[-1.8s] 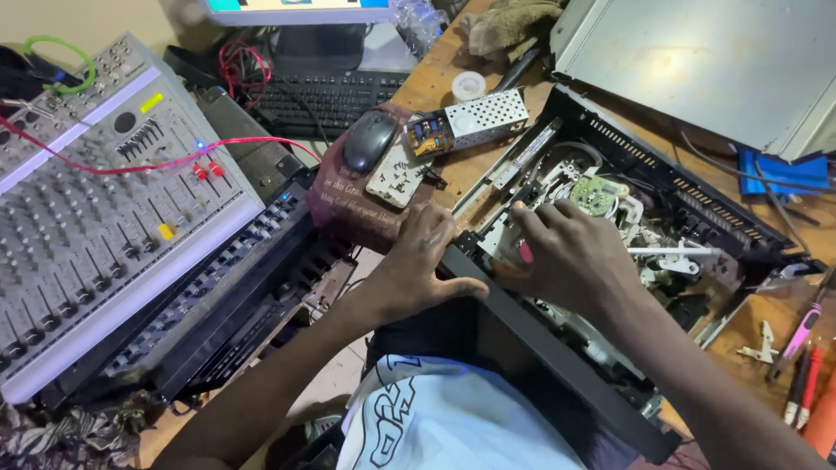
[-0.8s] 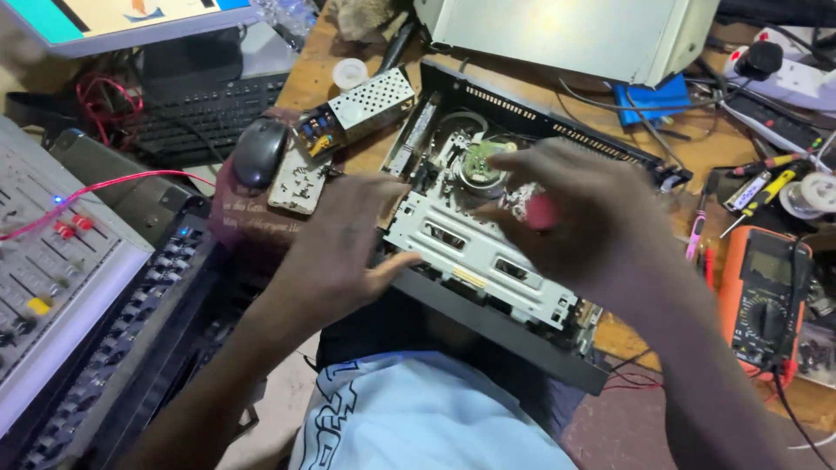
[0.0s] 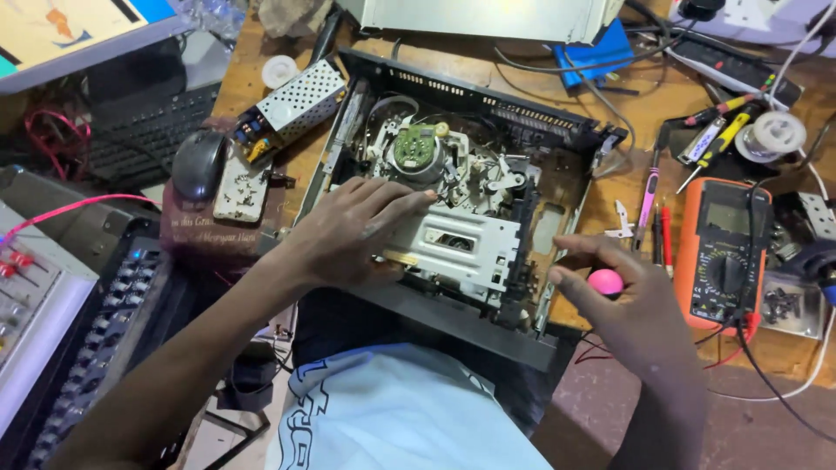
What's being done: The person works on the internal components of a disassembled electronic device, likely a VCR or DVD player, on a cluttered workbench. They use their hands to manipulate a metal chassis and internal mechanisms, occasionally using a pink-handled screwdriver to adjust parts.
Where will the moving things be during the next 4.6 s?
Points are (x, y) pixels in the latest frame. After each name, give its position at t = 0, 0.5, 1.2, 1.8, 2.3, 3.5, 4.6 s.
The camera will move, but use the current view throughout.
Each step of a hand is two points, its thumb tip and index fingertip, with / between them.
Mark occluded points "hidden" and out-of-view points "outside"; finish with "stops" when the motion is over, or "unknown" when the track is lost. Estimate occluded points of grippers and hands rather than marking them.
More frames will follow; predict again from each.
pink-handled screwdriver: (605, 282) (580, 282) (582, 270) (584, 264) (584, 262) (571, 325) (546, 340)
left hand: (401, 270)/(430, 194) (400, 262)/(424, 187) (408, 262)/(409, 192) (459, 339)/(461, 290) (459, 339)/(467, 291) (470, 310)/(504, 230) (464, 322)/(493, 268)
right hand: (554, 274)/(553, 245) (527, 277)/(527, 255) (525, 267)/(533, 224) (524, 261)/(531, 219) (525, 262)/(530, 220) (525, 321)/(519, 312) (495, 337)/(501, 345)

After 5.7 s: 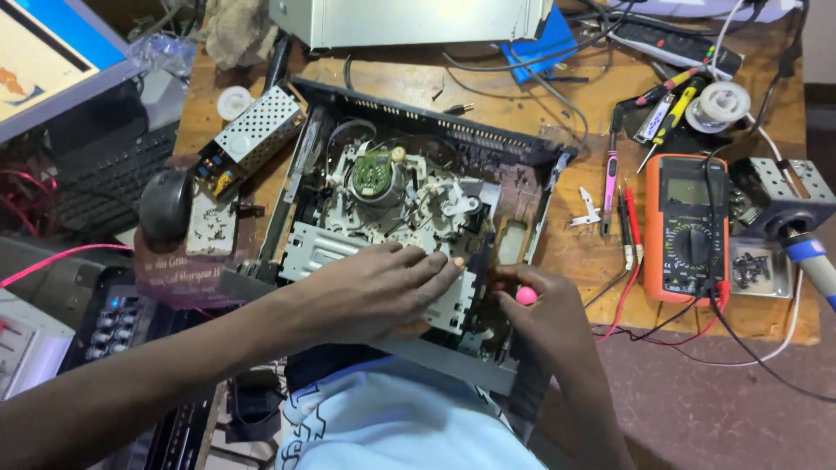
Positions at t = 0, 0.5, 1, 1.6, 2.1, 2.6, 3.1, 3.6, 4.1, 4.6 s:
pink-handled screwdriver: (526, 296) (539, 282) (535, 251) (536, 303) (541, 284) (537, 282) (539, 282) (532, 274) (522, 287) (541, 356)
left hand: (427, 323)/(455, 270) (426, 328)/(456, 267) (294, 201)/(299, 179) (305, 201)/(316, 194) (308, 209)/(323, 226) (314, 212)/(324, 211) (309, 210)/(317, 234) (302, 208)/(306, 180) (330, 224)/(325, 183) (434, 334)/(451, 269)
right hand: (493, 300)/(489, 275) (497, 285)/(495, 258) (500, 246)/(491, 227) (521, 245)/(511, 228) (501, 263)/(514, 236) (501, 265)/(508, 237) (500, 259)/(510, 231) (488, 258)/(493, 228) (482, 268)/(496, 235) (483, 359)/(489, 345)

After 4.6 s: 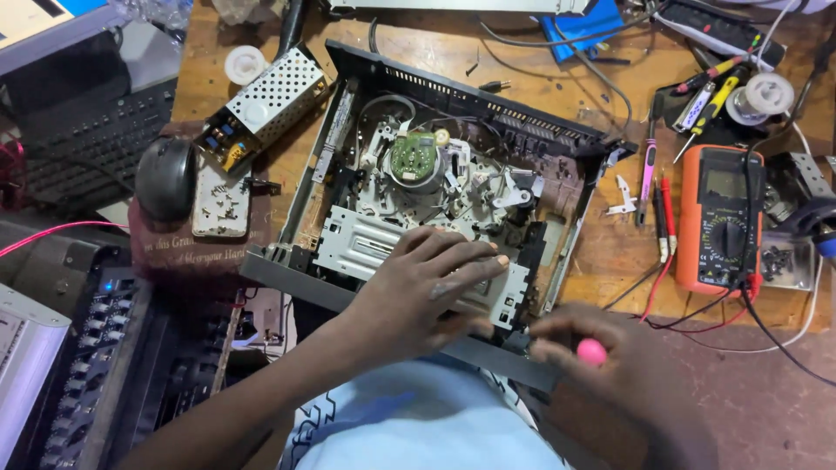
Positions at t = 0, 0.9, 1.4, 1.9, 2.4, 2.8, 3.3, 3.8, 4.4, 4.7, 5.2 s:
open black VCR chassis with tape mechanism: (425, 211) (425, 211) (425, 211) (438, 205) (441, 210) (441, 204) (451, 212) (481, 209) (473, 198) (472, 193) (464, 187)
pink-handled screwdriver: (592, 352) (574, 351) (594, 367) (559, 384) (532, 385) (623, 305) (581, 294) (572, 325) (626, 335) (654, 264) (616, 298)
left hand: (480, 328)/(504, 263) (483, 339)/(504, 282) (487, 352)/(506, 288) (441, 335)/(481, 318) (424, 334)/(459, 297) (396, 359)/(353, 299) (452, 346)/(395, 276) (429, 347)/(379, 271) (376, 297)/(345, 223) (365, 284)/(345, 212) (340, 260)/(331, 189)
right hand: (532, 355)/(533, 339) (524, 355)/(524, 360) (535, 371)/(529, 339) (505, 390)/(521, 355) (482, 407)/(485, 354) (583, 284)/(605, 251) (559, 276)/(595, 248) (552, 301)/(592, 316) (583, 315)/(579, 312) (597, 251)/(615, 234) (568, 286)/(583, 274)

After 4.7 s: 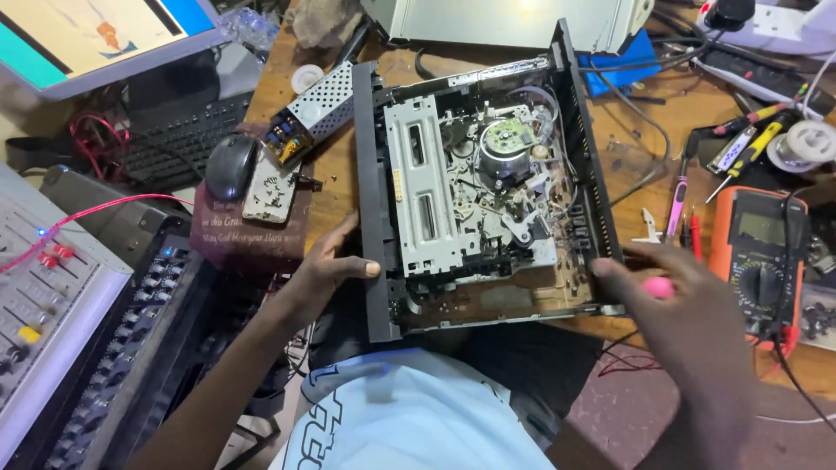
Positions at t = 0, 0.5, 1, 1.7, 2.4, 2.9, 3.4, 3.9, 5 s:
open black VCR chassis with tape mechanism: (481, 198) (476, 194) (467, 204) (468, 201) (463, 208) stops
pink-handled screwdriver: (657, 289) (618, 323) (618, 327) (607, 216) (618, 209) stops
left hand: (371, 266)/(369, 209) (354, 244)/(360, 187) (353, 219)/(344, 188) (434, 239)/(409, 165) (440, 235)/(424, 171) (426, 234)/(422, 184) (429, 232)/(422, 182) (430, 232)/(421, 181) (434, 199)/(438, 181)
right hand: (597, 267)/(623, 257) (567, 301)/(587, 293) (560, 315)/(568, 296) (593, 147)/(608, 136) (468, 183)/(450, 170) (459, 175)/(452, 167) (470, 192)/(462, 160) (463, 182)/(464, 161) (474, 182)/(460, 169)

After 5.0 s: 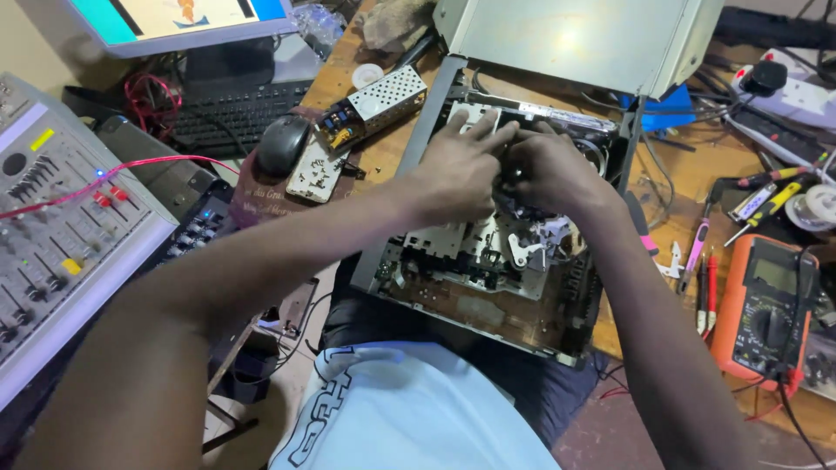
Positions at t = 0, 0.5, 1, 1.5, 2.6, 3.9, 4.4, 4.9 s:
left hand: (477, 200)/(481, 186) (477, 192)/(477, 181) (486, 196)/(483, 186) (475, 218)/(462, 198) (443, 219)/(443, 176) (472, 223)/(476, 206) (444, 157)/(449, 133) (411, 183)/(417, 156)
right hand: (515, 191)/(503, 178) (519, 192)/(503, 182) (512, 192)/(504, 181) (507, 195)/(508, 181) (496, 191)/(496, 176) (504, 187)/(503, 185) (495, 191)/(469, 166) (500, 196)/(479, 178)

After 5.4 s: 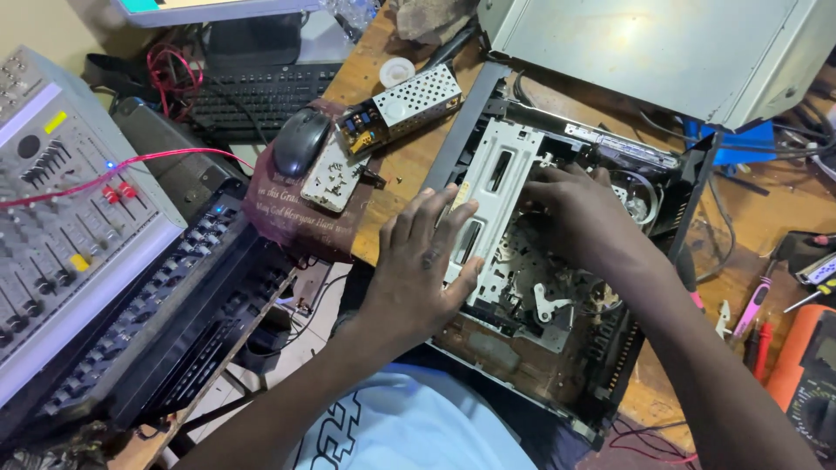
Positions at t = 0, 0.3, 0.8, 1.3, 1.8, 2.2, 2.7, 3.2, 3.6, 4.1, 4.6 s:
left hand: (477, 262)/(472, 203) (481, 262)/(467, 202) (482, 264)/(475, 202) (490, 278)/(451, 195) (488, 276)/(454, 205) (489, 274)/(456, 208) (486, 275)/(451, 206) (488, 276)/(452, 207) (486, 275)/(449, 208) (486, 275)/(450, 206) (504, 233)/(521, 219)
right hand: (543, 235)/(506, 190) (536, 233)/(511, 202) (565, 230)/(508, 188) (530, 225)/(496, 194) (530, 224)/(503, 197) (523, 224)/(510, 209) (526, 229)/(517, 214) (539, 233)/(512, 212) (515, 242)/(526, 220) (530, 260)/(524, 227) (567, 231)/(553, 180)

